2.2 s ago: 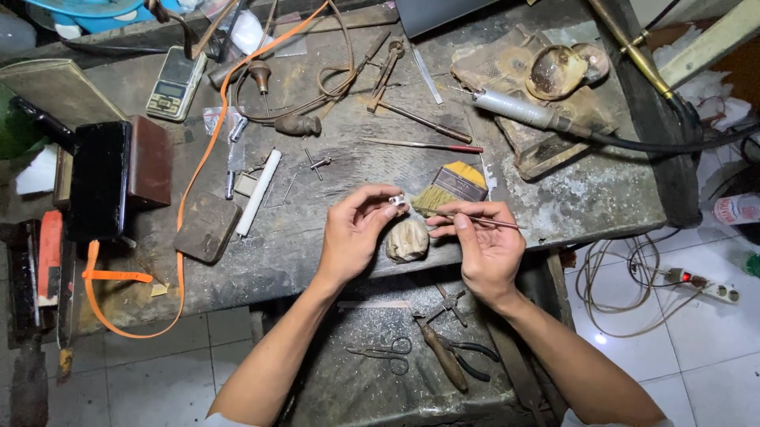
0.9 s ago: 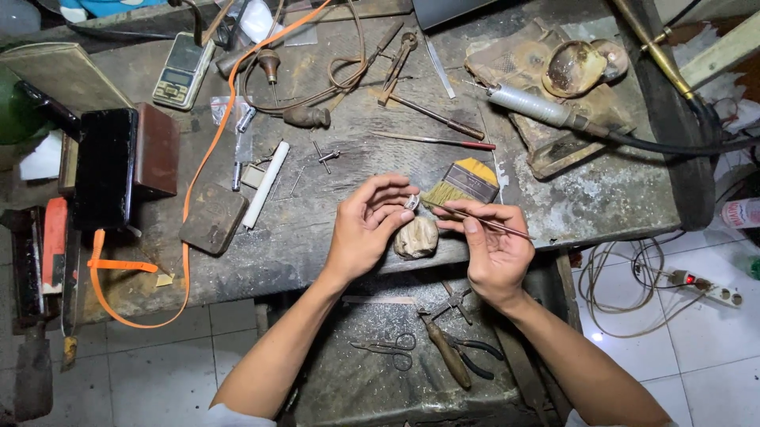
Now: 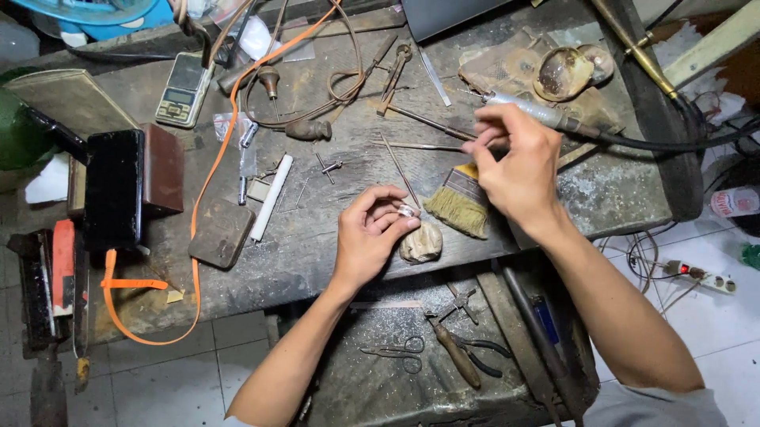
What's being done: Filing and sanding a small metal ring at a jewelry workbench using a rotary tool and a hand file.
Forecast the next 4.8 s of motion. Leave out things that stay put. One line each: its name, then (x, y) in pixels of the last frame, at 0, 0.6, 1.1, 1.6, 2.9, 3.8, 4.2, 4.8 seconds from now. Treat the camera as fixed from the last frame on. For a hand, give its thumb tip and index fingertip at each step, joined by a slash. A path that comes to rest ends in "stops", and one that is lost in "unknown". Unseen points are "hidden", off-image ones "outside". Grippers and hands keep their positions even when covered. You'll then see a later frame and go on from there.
small silver ring: (407, 211) (408, 211) hidden hidden (329, 184) (359, 184) (341, 186) (357, 202)
wide yellow brush: (461, 200) (454, 193) (428, 204) (465, 200) (364, 267) (402, 165) (371, 201) (377, 311)
left hand: (418, 220)/(404, 194) (417, 218)/(408, 196) (408, 216)/(396, 182) (395, 198)/(411, 187) (335, 187)/(336, 176) (365, 189)/(364, 178) (346, 190)/(346, 179) (362, 208)/(363, 195)
right hand: (469, 143)/(477, 113) (450, 218)/(473, 158) (428, 202)/(430, 171) (504, 228)/(465, 208) (385, 288)/(352, 268) (434, 182)/(403, 164) (402, 227)/(384, 214) (433, 326)/(398, 312)

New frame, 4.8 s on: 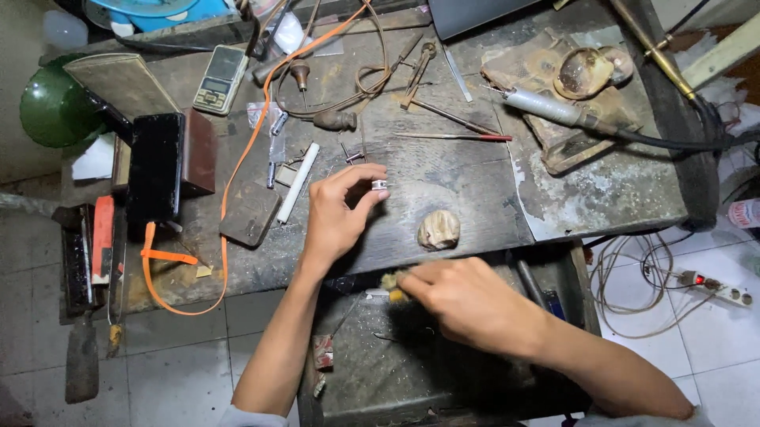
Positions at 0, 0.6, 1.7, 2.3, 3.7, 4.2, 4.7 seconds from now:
small silver ring: (380, 185) (406, 180) (411, 198) (418, 210) (454, 236) stops
wide yellow brush: (395, 288) (451, 174) (413, 128) stops
flat hand file with red handle: (454, 136) (454, 136) (450, 112) (484, 158) (453, 234) (463, 247) (451, 231)
left hand: (385, 190)/(386, 178) (408, 187)/(409, 167) (420, 207)/(408, 200) (424, 216)/(416, 199) (455, 235)/(429, 231) stops
right hand: (448, 305)/(415, 290) (488, 180)/(470, 146) (475, 141)/(460, 128) (489, 182)/(484, 170) (480, 266)/(460, 247) (488, 274)/(468, 253) (477, 263)/(458, 240)

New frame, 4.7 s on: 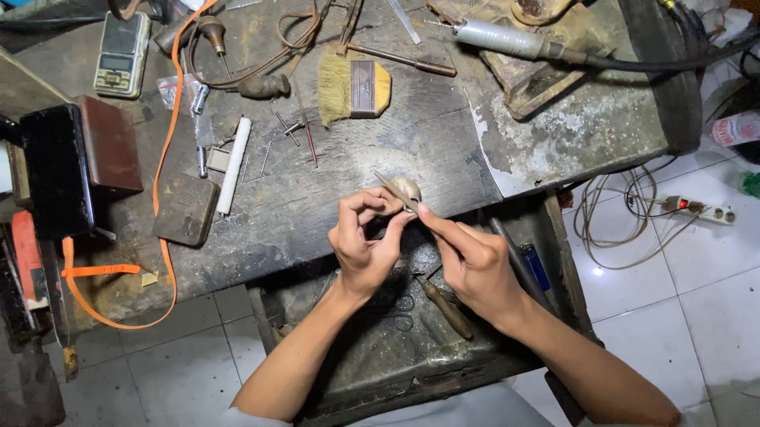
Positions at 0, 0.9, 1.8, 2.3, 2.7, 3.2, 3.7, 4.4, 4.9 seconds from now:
small silver ring: (411, 209) (411, 204) (407, 186) (408, 185) (416, 182) stops
flat hand file with red handle: (408, 202) (411, 198) (439, 178) (431, 194) (426, 195) (422, 194) (412, 182) (419, 194) (416, 192)
left hand: (410, 208)/(379, 206) (412, 203)/(381, 205) (408, 195)/(385, 175) (409, 194)/(406, 164) (410, 191)/(420, 170) (408, 195)/(415, 179) (411, 197)/(419, 179) (411, 197)/(416, 180) (410, 198)/(414, 182)
right hand: (439, 233)/(415, 212) (445, 229)/(421, 212) (466, 206)/(450, 185) (462, 220)/(442, 205) (463, 226)/(441, 213) (460, 225)/(433, 207) (454, 218)/(425, 201) (459, 230)/(432, 212) (455, 230)/(426, 208)

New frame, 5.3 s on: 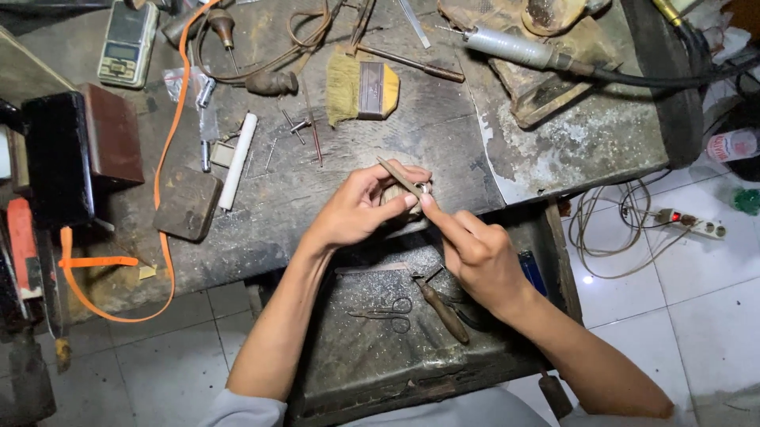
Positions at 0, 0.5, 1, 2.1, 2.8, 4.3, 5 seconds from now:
small silver ring: (423, 189) (424, 190) (408, 198) (412, 202) (412, 201) (412, 204) (420, 205)
flat hand file with red handle: (411, 186) (432, 206) (435, 163) (406, 185) (407, 184) (409, 188) (424, 184)
black smartphone: (58, 159) (58, 159) (58, 159) (58, 142) (65, 141) (60, 169) (60, 169)
left hand: (415, 202)/(421, 183) (415, 202)/(422, 182) (414, 215)/(402, 191) (94, 143)/outside (97, 154)/outside (121, 211)/(47, 227) (422, 225)/(417, 196)
right hand: (451, 224)/(420, 205) (470, 248)/(447, 230) (428, 201)/(432, 190) (411, 209)/(419, 206) (411, 208)/(420, 205) (412, 211)/(422, 205) (425, 203)/(435, 210)

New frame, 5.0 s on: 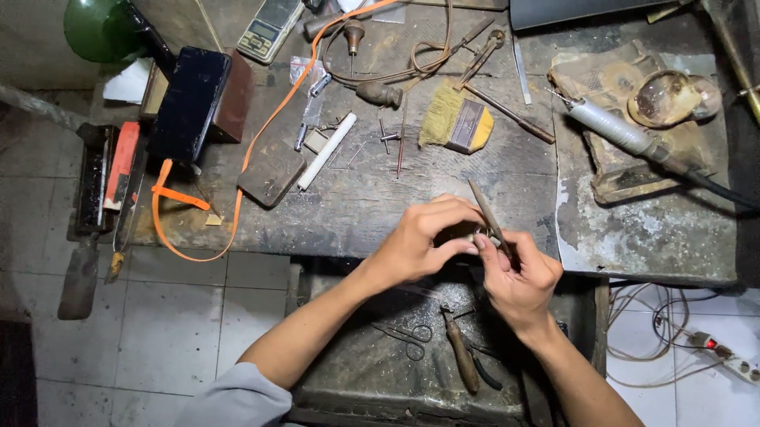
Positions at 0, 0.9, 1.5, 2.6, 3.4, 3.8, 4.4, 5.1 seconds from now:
flat hand file with red handle: (489, 217) (506, 252) (496, 232) (493, 233) (492, 236) (483, 221) (490, 235) (478, 220)
left hand: (480, 253)/(484, 225) (484, 240)/(497, 226) stops
right hand: (485, 236)/(492, 245) (532, 285)/(525, 266) (519, 261)/(504, 249) (524, 265)/(504, 248) (527, 272)/(506, 255) (519, 260)/(499, 243) (522, 272)/(502, 252) (516, 254)/(492, 236)

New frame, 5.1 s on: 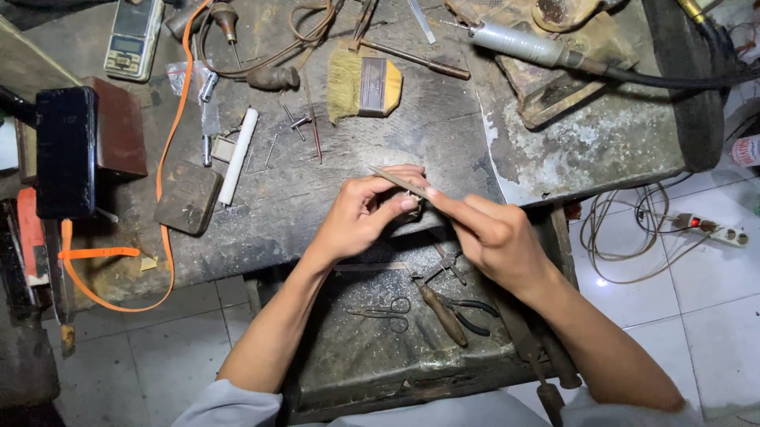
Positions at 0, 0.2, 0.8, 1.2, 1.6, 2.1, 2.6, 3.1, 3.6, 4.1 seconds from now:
flat hand file with red handle: (411, 187) (434, 203) (415, 186) (431, 196) (435, 203) (418, 186) (423, 195) (434, 201) (408, 181) (427, 198)
right hand: (458, 211)/(429, 200) (475, 228)/(449, 214) (461, 213)/(433, 202) (473, 222)/(447, 211) (474, 230)/(451, 220) (460, 212)/(436, 201) (462, 220)/(437, 210) (473, 228)/(450, 217) (447, 206)/(426, 199) (468, 226)/(444, 218)

